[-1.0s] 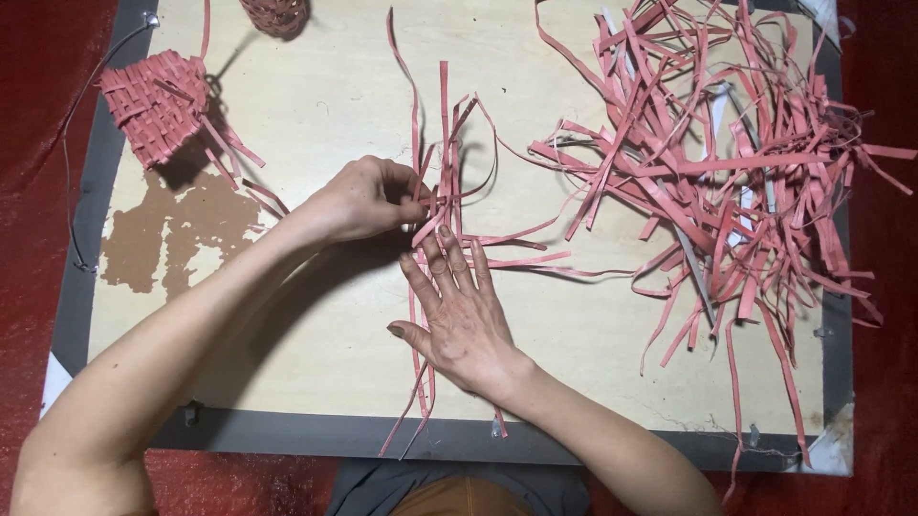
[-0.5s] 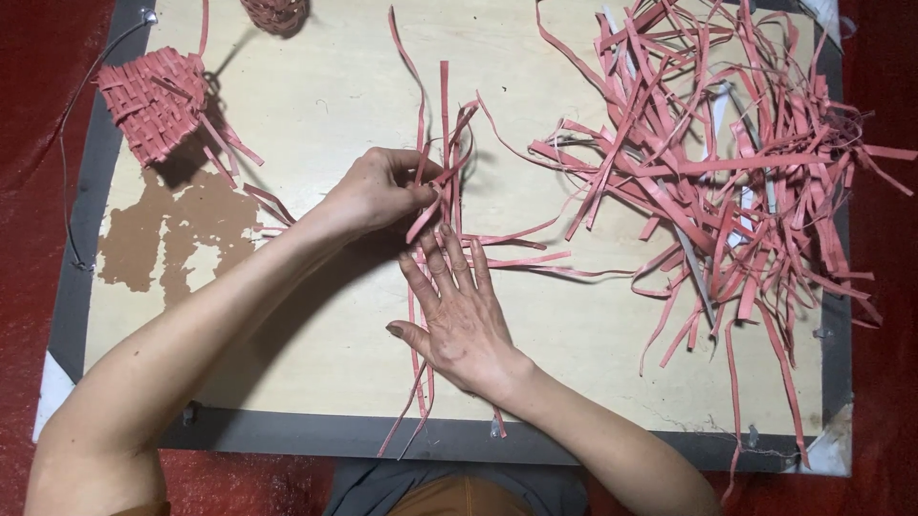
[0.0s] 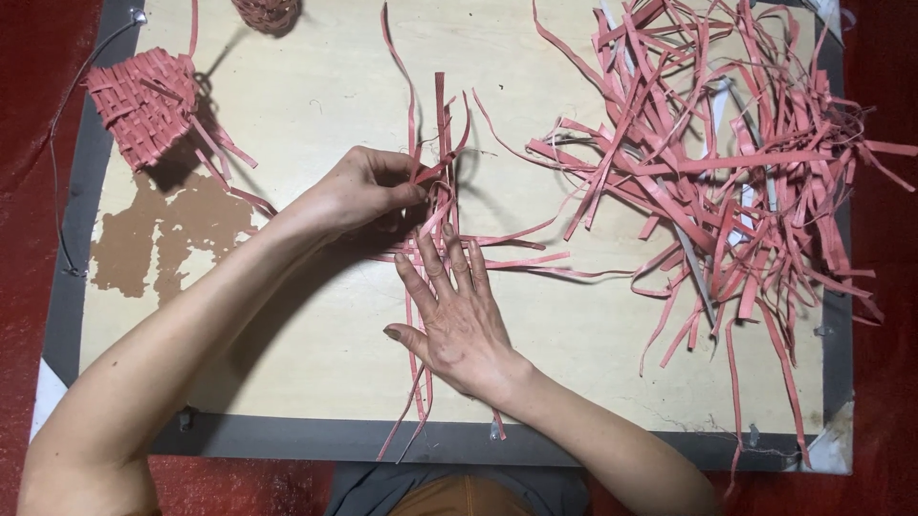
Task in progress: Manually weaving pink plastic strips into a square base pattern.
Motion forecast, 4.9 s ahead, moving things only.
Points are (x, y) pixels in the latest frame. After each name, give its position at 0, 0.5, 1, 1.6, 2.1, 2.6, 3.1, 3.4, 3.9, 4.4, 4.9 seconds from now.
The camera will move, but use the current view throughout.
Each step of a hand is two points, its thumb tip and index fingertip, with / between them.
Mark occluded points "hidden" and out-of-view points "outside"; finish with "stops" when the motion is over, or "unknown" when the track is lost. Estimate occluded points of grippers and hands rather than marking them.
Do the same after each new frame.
curved pink plastic strip: (436, 171) (434, 166) (438, 169) (437, 162) (454, 174) (439, 177) (454, 174) (449, 165) (443, 168) (446, 187) (443, 181)
left hand: (432, 197)/(434, 194) (426, 184)/(432, 202) (432, 195)/(432, 190) (448, 188)/(440, 190) (446, 203)/(440, 186) (435, 191)/(433, 186) (449, 198)/(441, 184) (448, 201)/(441, 177) (423, 166)/(444, 180) (437, 184)/(424, 191) (414, 214)/(414, 199)

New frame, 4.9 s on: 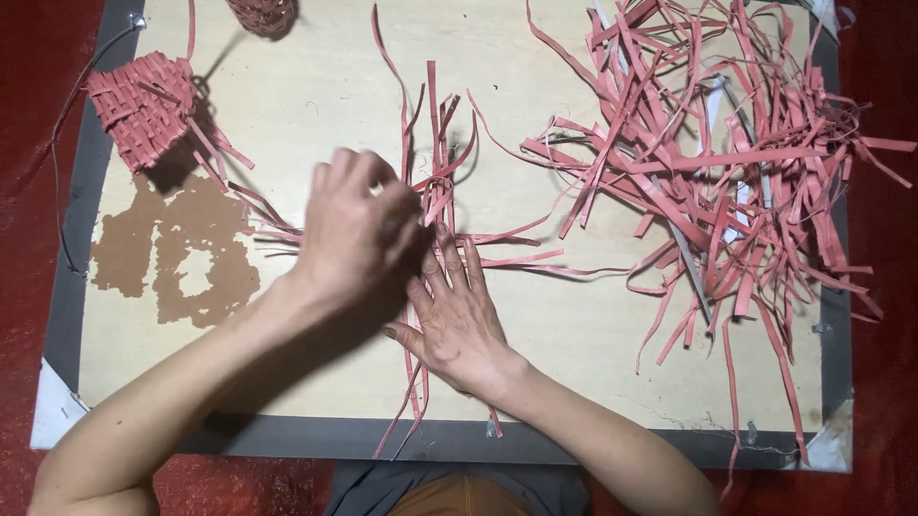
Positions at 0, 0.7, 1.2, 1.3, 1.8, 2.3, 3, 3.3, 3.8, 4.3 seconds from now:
left hand: (405, 211)/(406, 196) (434, 166)/(435, 159) (432, 162)/(441, 143) (435, 160)/(440, 141) (430, 168)/(439, 158) (425, 167)/(440, 149) (441, 166)/(437, 159) (450, 173)/(445, 166) (452, 175)/(460, 155) (448, 175)/(458, 150)

